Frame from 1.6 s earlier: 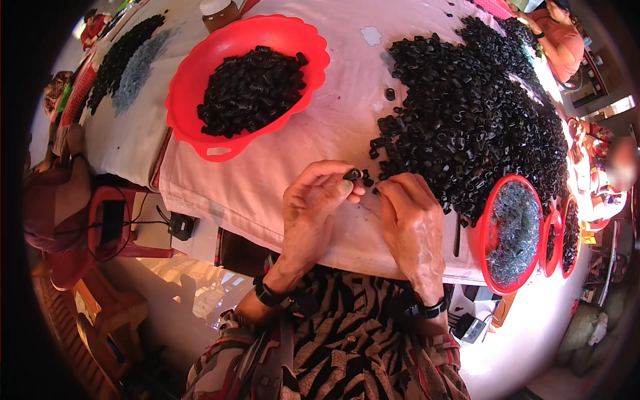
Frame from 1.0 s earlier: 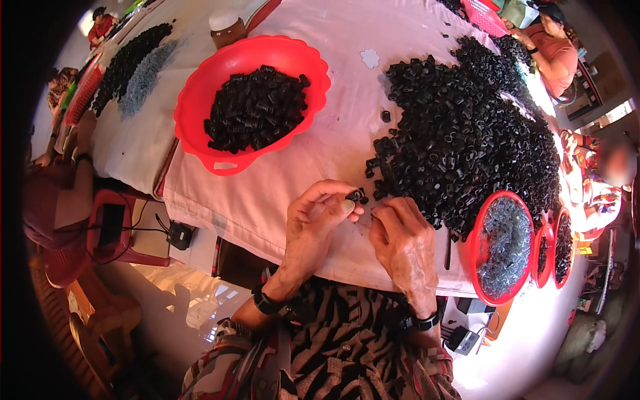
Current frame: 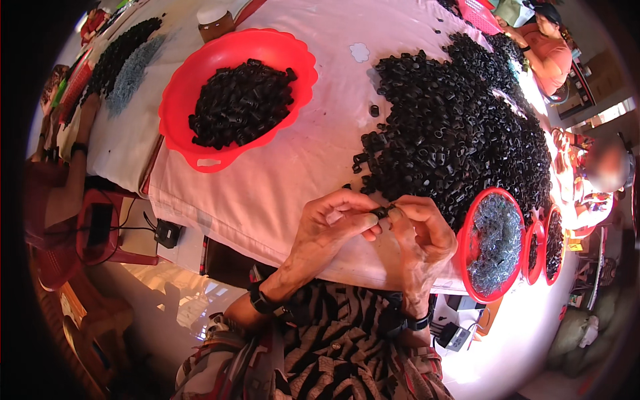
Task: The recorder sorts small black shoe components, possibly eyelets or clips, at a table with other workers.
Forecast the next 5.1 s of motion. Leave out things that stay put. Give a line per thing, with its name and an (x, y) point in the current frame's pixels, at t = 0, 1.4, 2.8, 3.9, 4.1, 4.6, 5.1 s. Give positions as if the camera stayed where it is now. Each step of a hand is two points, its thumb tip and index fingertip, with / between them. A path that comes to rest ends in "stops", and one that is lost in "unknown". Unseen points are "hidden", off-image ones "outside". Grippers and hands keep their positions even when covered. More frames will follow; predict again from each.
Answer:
small black plastic cap: hidden hidden (351, 191) (366, 187) (370, 192) (382, 207) (354, 206)
left hand: (370, 217)/(377, 208) (370, 219)/(374, 216) (338, 186)/(336, 167) (349, 191)/(361, 180) (368, 212)/(381, 200) (368, 215)/(381, 202) (338, 207)/(352, 198)
right hand: (393, 217)/(397, 211) (379, 224)/(391, 206) (420, 234)/(426, 225) (420, 233)/(426, 224) (427, 234)/(430, 228) (458, 250)/(463, 241) (472, 235)/(473, 228)

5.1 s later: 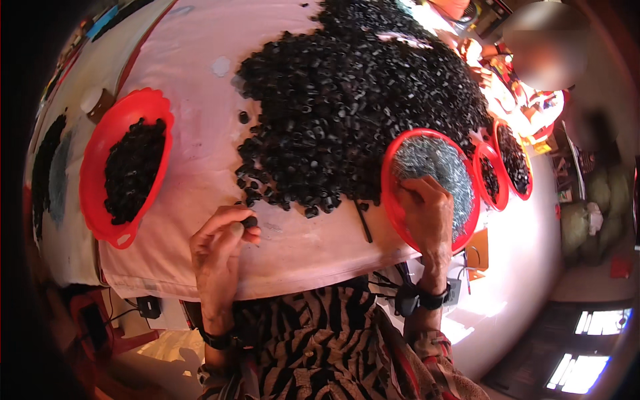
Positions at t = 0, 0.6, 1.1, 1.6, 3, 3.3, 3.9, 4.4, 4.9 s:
small black plastic cap: (250, 222) (255, 216) (261, 221) (270, 219) (273, 225) (257, 216) (212, 210) (225, 209) (264, 220)
tiny black plastic insert: hidden hidden hidden hidden hidden hidden (250, 212) (275, 209) (288, 209)
left hand: (238, 229)/(248, 213) (251, 222)/(255, 211) (261, 231)/(268, 207) (269, 229)/(264, 221) (276, 234)/(267, 226) (256, 225)/(253, 215) (211, 219)/(210, 204) (224, 218)/(223, 203) (262, 228)/(261, 211)
right hand: (407, 191)/(406, 184) (419, 194)/(419, 194) (302, 209)/(295, 202) (298, 211)/(295, 204) (288, 226)/(288, 220) (308, 216)/(307, 203) (271, 217)/(264, 208) (280, 219)/(275, 209) (298, 219)/(298, 201)

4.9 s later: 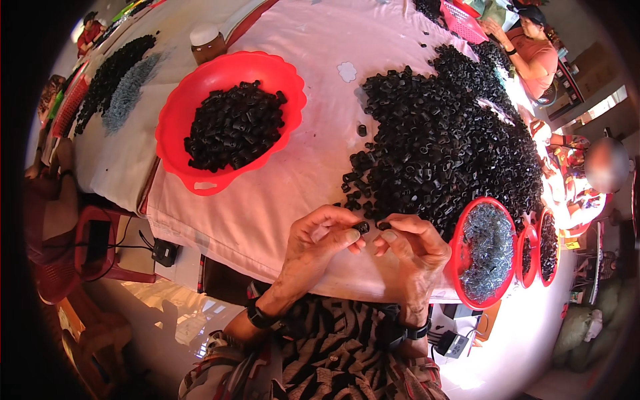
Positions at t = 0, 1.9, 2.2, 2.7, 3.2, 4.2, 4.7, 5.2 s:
left hand: (353, 233)/(357, 219) (357, 233)/(359, 223) (359, 235)/(362, 227) (358, 238)/(361, 233) (360, 237)/(362, 237) (305, 200)/(306, 185) (338, 191)/(348, 173) (317, 191)/(351, 173)
right hand: (387, 237)/(393, 223) (365, 241)/(377, 222) (357, 247)/(376, 221) (361, 242)/(376, 227) (366, 241)/(376, 231) (404, 252)/(422, 237) (412, 241)/(417, 234) (411, 240)/(414, 234)

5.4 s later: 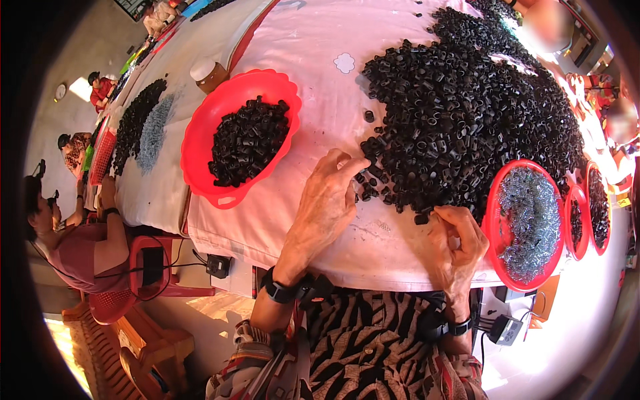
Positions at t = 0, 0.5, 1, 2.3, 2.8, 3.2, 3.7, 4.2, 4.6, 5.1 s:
small black plastic cap: hidden (356, 183) (353, 179) (382, 232) (358, 211) (346, 202) (344, 204) (336, 201) (339, 202) (384, 218)
tiny black plastic insert: hidden hidden hidden hidden hidden hidden (356, 207) (356, 207) (371, 209) (393, 212)
left hand: (339, 184)/(364, 162) (350, 189)/(352, 178) (351, 191)/(357, 173) (377, 244)/(375, 227) (358, 222)/(356, 210) (342, 213)/(345, 192) (342, 214)/(347, 199) (330, 210)/(334, 195) (333, 209)/(337, 195) (378, 226)/(382, 215)
right hand: (438, 220)/(440, 214) (445, 225)/(446, 216) (512, 226)/(511, 218) (392, 234)/(393, 221) (433, 221)/(437, 211) (394, 236)/(386, 223) (400, 238)/(401, 235) (373, 216)/(367, 202) (370, 224)/(370, 219) (403, 225)/(403, 207)

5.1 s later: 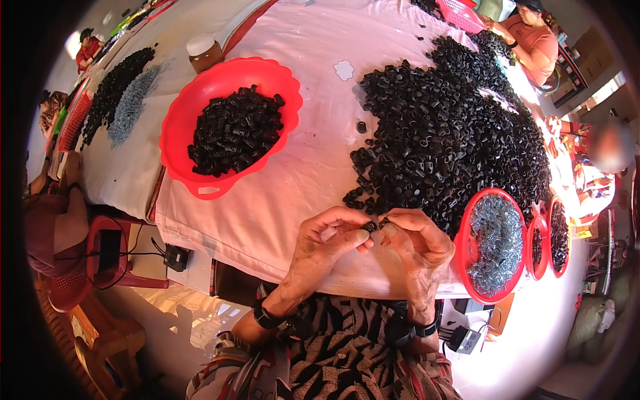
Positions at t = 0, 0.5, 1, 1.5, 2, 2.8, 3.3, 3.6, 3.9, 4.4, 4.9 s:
small black plastic cap: (369, 227) (372, 232) (375, 232) (376, 226) (327, 188) (239, 121) hidden hidden hidden hidden hidden
small black plastic cap: hidden hidden hidden hidden hidden hidden (401, 232) (401, 232) (397, 231) (393, 238) (367, 231)
left hand: (363, 235)/(367, 224) (368, 237)/(375, 228) (372, 239)/(375, 230) (367, 232)/(372, 224) (364, 231)/(368, 229) (244, 144)/(239, 129) (363, 225)/(374, 209) (369, 234)/(381, 222) (366, 235)/(373, 222) (373, 250)/(381, 229) (363, 239)/(370, 220)
right hand: (387, 235)/(390, 219) (386, 234)/(388, 224) (384, 232)/(387, 226) (366, 244)/(382, 220) (368, 238)/(377, 221) (405, 234)/(411, 226) (413, 235)/(417, 226) (417, 240)/(423, 231) (396, 243)/(405, 231) (396, 250)/(405, 240) (397, 244)/(399, 234)

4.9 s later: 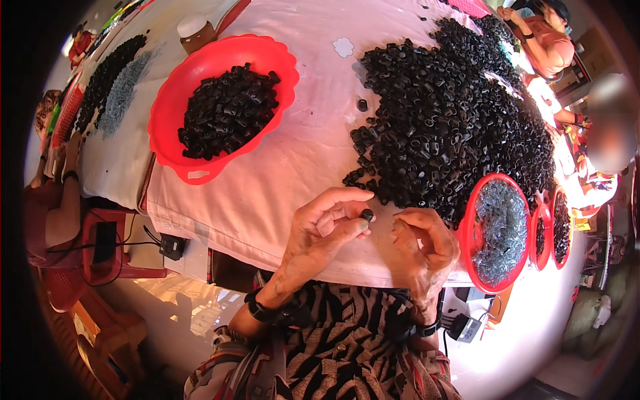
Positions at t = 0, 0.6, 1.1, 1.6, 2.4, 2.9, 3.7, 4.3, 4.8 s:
small black plastic cap: (367, 215) (362, 211) (374, 219) (372, 220) (336, 195) (338, 195) (367, 207) stops
left hand: (363, 224)/(370, 203) (355, 217)/(356, 201) (366, 227)/(366, 215) (365, 229)/(365, 217) (327, 205)/(332, 187) (327, 202)/(336, 187) (361, 217)/(365, 206) stops
right hand: (398, 229)/(401, 219) (383, 224)/(382, 214) (405, 220)/(406, 212) (380, 229)/(385, 219) (478, 235)/(481, 227) (381, 205)/(374, 193) (385, 208)/(386, 196) (384, 211)/(387, 201) (381, 212)/(383, 204)

